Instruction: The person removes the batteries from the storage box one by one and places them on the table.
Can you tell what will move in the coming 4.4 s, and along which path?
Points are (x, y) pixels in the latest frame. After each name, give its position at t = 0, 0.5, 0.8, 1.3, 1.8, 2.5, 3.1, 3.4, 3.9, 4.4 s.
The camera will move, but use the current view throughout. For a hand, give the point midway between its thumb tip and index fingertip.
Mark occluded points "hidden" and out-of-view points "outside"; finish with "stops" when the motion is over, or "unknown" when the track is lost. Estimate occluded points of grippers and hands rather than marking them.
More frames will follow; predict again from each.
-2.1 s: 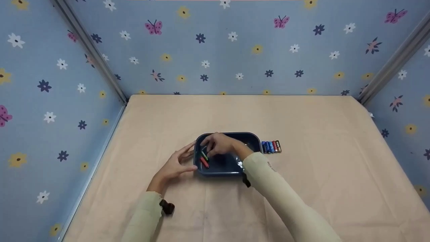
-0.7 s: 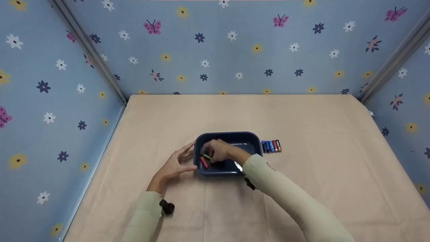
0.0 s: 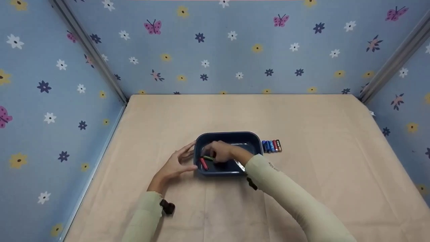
green and gold battery: (209, 158) (211, 157) (214, 158) (217, 151) (227, 148) (240, 145) (258, 140) (272, 139) (291, 136) (289, 138)
right hand: (204, 155) (206, 155) (207, 156) (211, 150) (221, 147) (234, 143) (252, 139) (266, 137) (284, 133) (282, 135)

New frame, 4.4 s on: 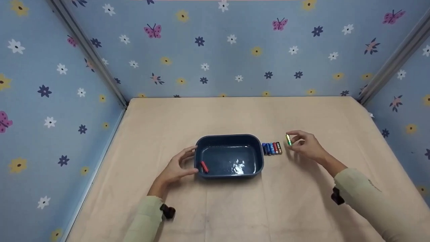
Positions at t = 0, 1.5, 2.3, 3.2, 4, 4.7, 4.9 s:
green and gold battery: (289, 140) (282, 147) stops
right hand: (283, 138) (276, 145) (277, 138) (263, 132) (243, 133) (222, 139) (218, 141)

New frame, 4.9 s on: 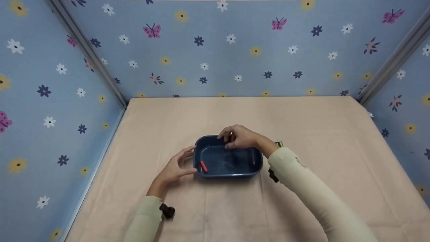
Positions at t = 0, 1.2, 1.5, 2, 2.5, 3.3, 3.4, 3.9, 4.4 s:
red battery: (204, 167) (204, 167) (204, 166) (203, 170) (205, 172) (210, 173) (210, 173) (214, 172) (216, 168)
right hand: (217, 140) (201, 161) (201, 166) (200, 166) (201, 169) (209, 169) (209, 169) (210, 168) (212, 165)

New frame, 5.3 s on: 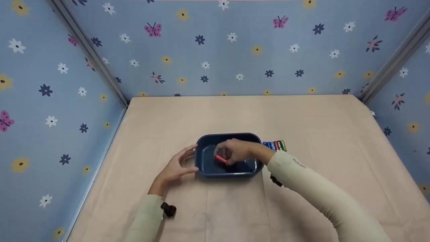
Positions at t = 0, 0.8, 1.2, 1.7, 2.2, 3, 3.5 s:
red battery: (221, 159) (229, 146) (244, 143) (265, 139) (282, 135) (287, 144) (287, 145)
right hand: (217, 157) (224, 144) (238, 141) (258, 137) (275, 133) (281, 142) (280, 143)

